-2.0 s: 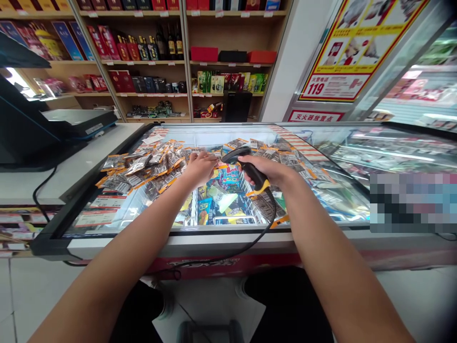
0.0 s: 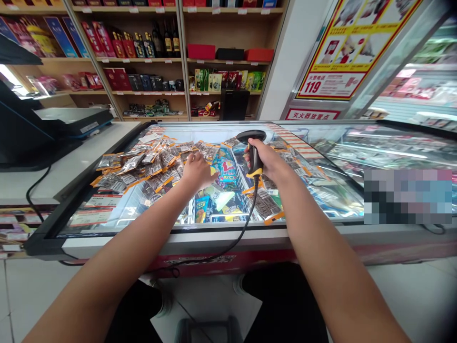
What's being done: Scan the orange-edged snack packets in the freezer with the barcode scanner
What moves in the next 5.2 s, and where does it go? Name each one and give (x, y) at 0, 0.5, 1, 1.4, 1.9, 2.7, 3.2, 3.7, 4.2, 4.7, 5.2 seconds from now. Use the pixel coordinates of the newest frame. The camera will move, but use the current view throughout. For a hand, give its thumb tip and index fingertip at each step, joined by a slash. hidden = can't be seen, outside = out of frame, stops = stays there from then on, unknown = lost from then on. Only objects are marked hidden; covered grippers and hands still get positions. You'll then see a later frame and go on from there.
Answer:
black and yellow barcode scanner: (253, 152) (263, 147) (252, 159) (257, 168) (258, 168) (261, 166) (249, 161) (250, 157) (252, 162) (267, 150) (252, 158)
orange-edged snack packet: (268, 207) (265, 204) (227, 175) (219, 170) (221, 170) (220, 169) (212, 170) hidden hidden hidden hidden
orange-edged snack packet: hidden hidden hidden hidden hidden hidden hidden (220, 161) (216, 161) (205, 160) hidden
left hand: (218, 173)/(209, 170) (252, 206)/(261, 201) (229, 189)/(235, 174) (222, 175)/(226, 167) (222, 176)/(224, 164) (220, 174)/(222, 163) (219, 172)/(221, 172) (231, 184)/(234, 170) (233, 183)/(230, 168) (228, 175)/(218, 165) (230, 181)/(228, 170)
right hand: (249, 140)/(247, 150) (258, 132)/(255, 143) (241, 149)/(245, 158) (245, 164)/(252, 175) (244, 163)/(249, 174) (248, 161)/(253, 172) (240, 155)/(244, 163) (242, 152)/(244, 156) (240, 151)/(247, 162) (255, 141)/(261, 151) (239, 154)/(249, 165)

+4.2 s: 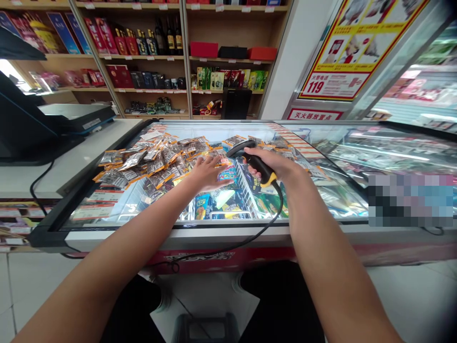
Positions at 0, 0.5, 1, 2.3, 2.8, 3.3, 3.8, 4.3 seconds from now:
black and yellow barcode scanner: (252, 160) (267, 148) (252, 156) (245, 148) (230, 143) (249, 150) (251, 155) (253, 144)
orange-edged snack packet: (217, 159) (206, 157) hidden hidden hidden hidden hidden hidden
left hand: (233, 181)/(230, 166) (229, 174)/(218, 163) (230, 179)/(228, 168) (229, 170)/(215, 163) (213, 165)/(208, 160) (225, 176)/(225, 162) (226, 175)/(224, 161) (229, 172)/(223, 165)
right hand: (241, 149)/(247, 160) (256, 139)/(261, 150) (240, 153)/(249, 163) (237, 142)/(240, 151) (225, 145)/(228, 150) (240, 147)/(245, 154) (240, 151)/(247, 158) (248, 139)/(252, 149)

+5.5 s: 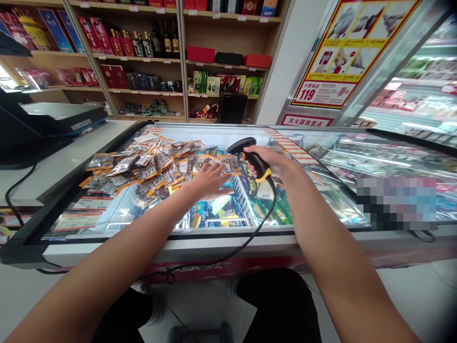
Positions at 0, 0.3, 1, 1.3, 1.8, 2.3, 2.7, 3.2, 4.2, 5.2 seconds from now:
black and yellow barcode scanner: (250, 157) (250, 157) (251, 154) (248, 148) (250, 158) (255, 153) (256, 153) (256, 153) hidden (264, 161)
orange-edged snack packet: (224, 165) (225, 165) (209, 161) hidden hidden hidden hidden hidden hidden hidden
orange-edged snack packet: hidden hidden hidden (232, 171) (226, 166) (222, 165) (210, 162) hidden hidden hidden
orange-edged snack packet: hidden hidden hidden hidden hidden hidden hidden (223, 162) (211, 159) hidden
left hand: (233, 190)/(232, 176) (233, 190)/(231, 176) (228, 181)/(223, 168) (243, 197)/(245, 178) (238, 192)/(233, 174) (238, 190)/(231, 172) (233, 184)/(220, 171) (237, 190)/(233, 171) (232, 184)/(220, 173) (239, 193)/(235, 175)
right hand: (241, 149)/(244, 155) (242, 149)/(244, 157) (245, 147)/(249, 157) (242, 138)/(244, 148) (241, 151)/(245, 158) (246, 144)/(249, 152) unknown

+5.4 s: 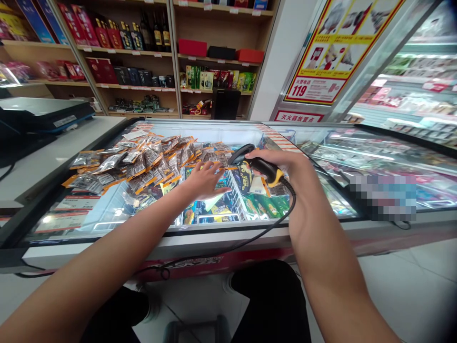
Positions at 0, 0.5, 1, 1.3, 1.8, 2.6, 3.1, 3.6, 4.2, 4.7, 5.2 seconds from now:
black and yellow barcode scanner: (256, 162) (257, 159) (253, 148) (251, 149) (263, 146) (245, 147) (249, 156) hidden hidden hidden (256, 148)
left hand: (231, 188)/(227, 171) (232, 189)/(227, 170) (233, 188)/(226, 170) (233, 188)/(226, 170) (237, 161)/(232, 150) (227, 162)/(229, 152) (222, 160)/(223, 152) (222, 159)/(221, 154) (222, 159)/(219, 152) (233, 162)/(232, 157) (239, 170)/(241, 159)
right hand: (242, 157)/(246, 163) (245, 152)/(248, 160) (246, 140)/(246, 151) (245, 141)/(245, 152) (257, 139)/(257, 149) (239, 139)/(238, 149) (242, 148)/(244, 159) unknown

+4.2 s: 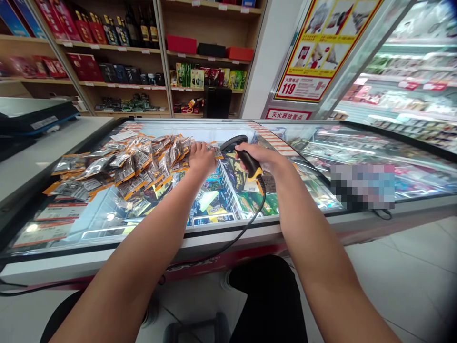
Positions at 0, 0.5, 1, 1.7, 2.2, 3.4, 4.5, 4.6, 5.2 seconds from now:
black and yellow barcode scanner: hidden hidden (248, 147) (246, 148) hidden (256, 156) (262, 150) (258, 148) (259, 153)
left hand: (215, 159)/(212, 152) (226, 161)/(225, 156) (232, 169)/(234, 158) (242, 174)/(233, 160) (236, 166)/(234, 167) (239, 170)/(229, 155) (240, 173)/(245, 163) (243, 175)/(251, 167) (251, 184)/(246, 166)

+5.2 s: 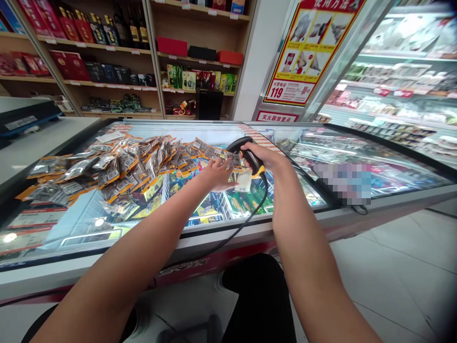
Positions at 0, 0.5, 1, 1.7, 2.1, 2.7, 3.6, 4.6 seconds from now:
black and yellow barcode scanner: (247, 153) (247, 153) (227, 151) (167, 151) (168, 149) (208, 169) (172, 177) (206, 175)
pile of orange-edged snack packets: (119, 167) (119, 167) (119, 167) (115, 166) (109, 168) (116, 172) (8, 203) (8, 203)
left hand: (240, 183)/(235, 167) (240, 183)/(235, 166) (174, 147)/(170, 135) (81, 173)/(78, 161) (67, 175)/(71, 165) (75, 184)/(77, 166) outside/(39, 224) (135, 209)/(143, 224)
right hand: (239, 148)/(241, 151) (240, 147)/(241, 155) (221, 144)/(221, 151) (157, 144)/(158, 154) (159, 137)/(161, 147) (203, 181)/(213, 174) (205, 130)/(189, 197) (204, 194)/(211, 188)

